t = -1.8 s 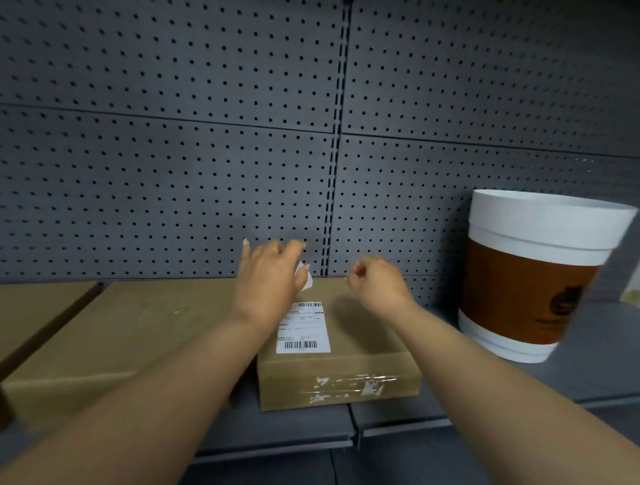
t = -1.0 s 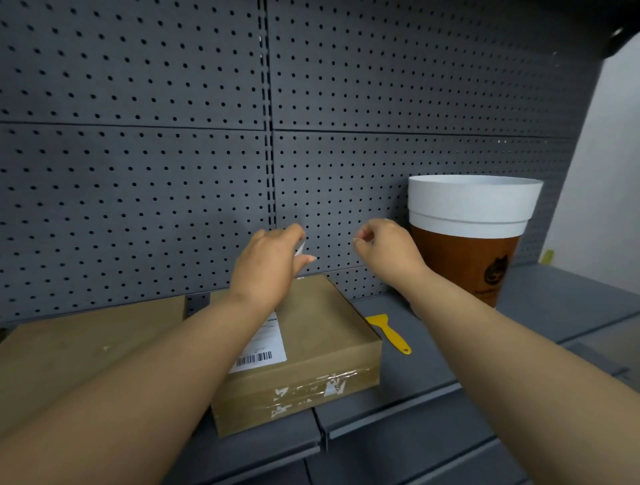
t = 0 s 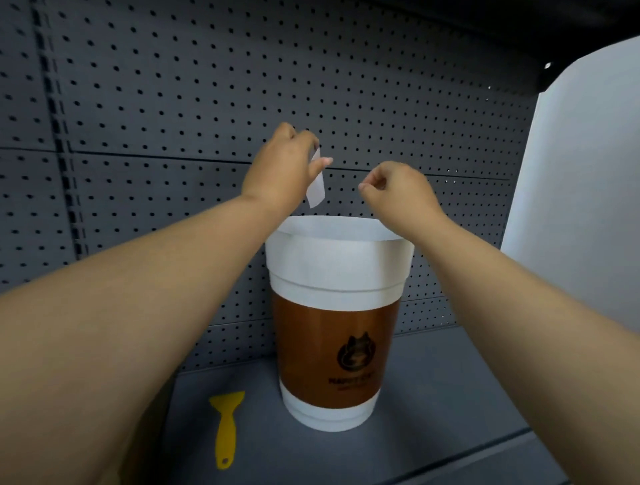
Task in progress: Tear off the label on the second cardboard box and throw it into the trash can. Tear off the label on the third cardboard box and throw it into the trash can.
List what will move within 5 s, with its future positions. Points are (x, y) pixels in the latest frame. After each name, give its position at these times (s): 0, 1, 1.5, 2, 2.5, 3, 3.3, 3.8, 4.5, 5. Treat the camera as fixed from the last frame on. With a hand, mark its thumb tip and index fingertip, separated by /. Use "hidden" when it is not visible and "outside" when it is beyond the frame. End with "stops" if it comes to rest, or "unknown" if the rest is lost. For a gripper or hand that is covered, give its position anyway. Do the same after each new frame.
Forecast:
left hand: (326, 154)/(311, 142) (325, 253)/(324, 260) (329, 241)/(326, 250) (333, 233)/(334, 241) (305, 204)/(295, 211) (173, 217)/(154, 231) (49, 251)/(38, 263) outside outside outside
right hand: (363, 181)/(363, 189) (353, 210)/(362, 217) (348, 208)/(359, 217) (354, 206)/(363, 213) (343, 198)/(352, 206) (201, 208)/(216, 220) (68, 245)/(82, 257) outside (52, 381)/(62, 396) (66, 386)/(60, 391)

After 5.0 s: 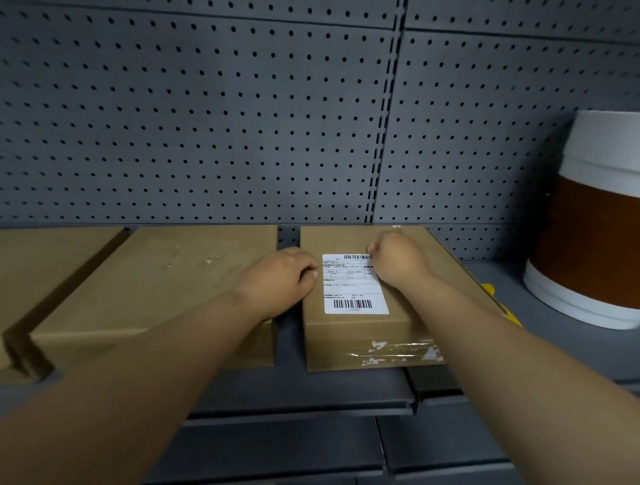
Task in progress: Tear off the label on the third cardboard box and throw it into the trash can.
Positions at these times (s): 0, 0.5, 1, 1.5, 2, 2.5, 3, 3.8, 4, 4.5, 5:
white shipping label: (353, 283) (353, 283) (353, 283) (352, 284) (352, 281) (350, 282) (351, 290) (372, 221) (351, 206) (337, 211) (303, 223)
left hand: (315, 265)/(318, 262) (315, 266)/(317, 264) (316, 269)/(315, 270) (317, 268)/(315, 267) (317, 268)/(320, 265) (318, 269)/(314, 272) (317, 267)/(320, 262) (323, 219)/(322, 220) (354, 200)/(325, 168) (355, 214)/(332, 180) (319, 221)/(299, 214)
right hand: (384, 253)/(373, 257) (376, 241)/(371, 253) (369, 247)/(364, 255) (362, 244)/(363, 253) (367, 242)/(367, 247) (346, 246)/(342, 224) (320, 252)/(323, 258) (381, 157)/(392, 188) (366, 161)/(368, 201) (365, 172)/(340, 199) (348, 254)/(349, 256)

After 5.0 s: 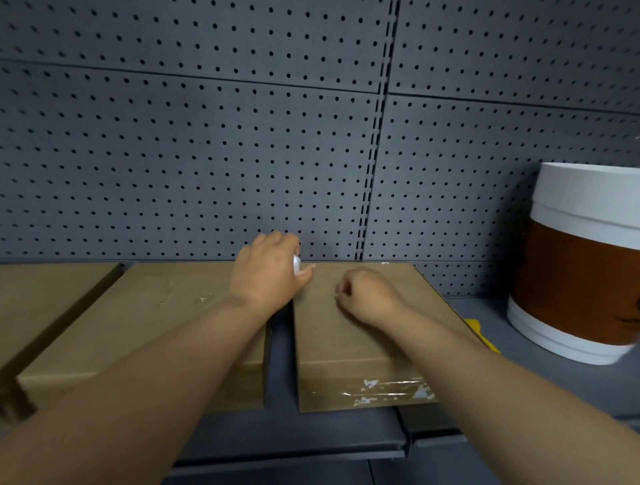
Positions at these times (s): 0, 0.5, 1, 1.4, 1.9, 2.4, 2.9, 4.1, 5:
white shipping label: (297, 264) (288, 270) (281, 276) (277, 282) (278, 284) (286, 281) (293, 290) (271, 280) (262, 281)
left hand: (312, 261)/(293, 253) (288, 262)/(285, 262) (288, 265)/(278, 265) (278, 274)/(276, 272) (283, 275)/(278, 272) (295, 273)/(284, 270) (310, 279)/(289, 280) (281, 268)/(269, 271) (273, 268)/(263, 270)
right hand: (339, 291)/(341, 293) (339, 287)/(341, 295) (314, 293)/(318, 300) (320, 285)/(327, 298) (307, 303)/(310, 309) (326, 339)/(324, 341) (369, 323)/(367, 326) (346, 285)/(351, 297) (319, 303)/(320, 307)

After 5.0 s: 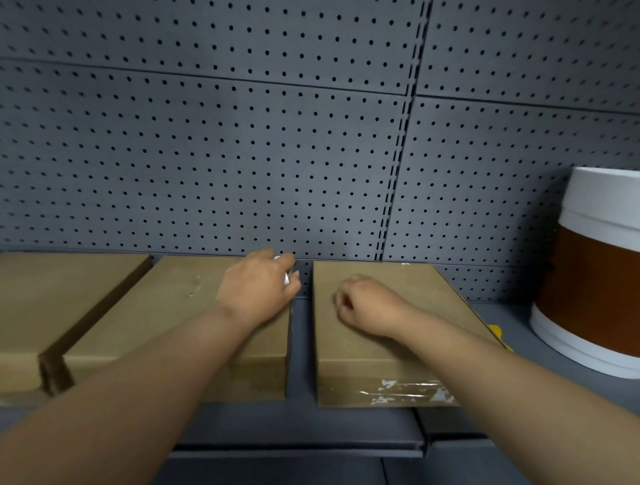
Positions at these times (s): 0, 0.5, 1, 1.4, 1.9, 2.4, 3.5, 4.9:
white shipping label: (286, 277) (299, 280) (373, 255) (507, 196) outside outside hidden hidden
left hand: (297, 265)/(287, 267) (306, 266)/(298, 267) (395, 247)/(364, 246) (529, 188)/(491, 193) outside outside outside outside
right hand: (340, 301)/(340, 305) (418, 304)/(419, 310) (468, 234)/(467, 240) (613, 162)/(606, 174) outside outside outside outside

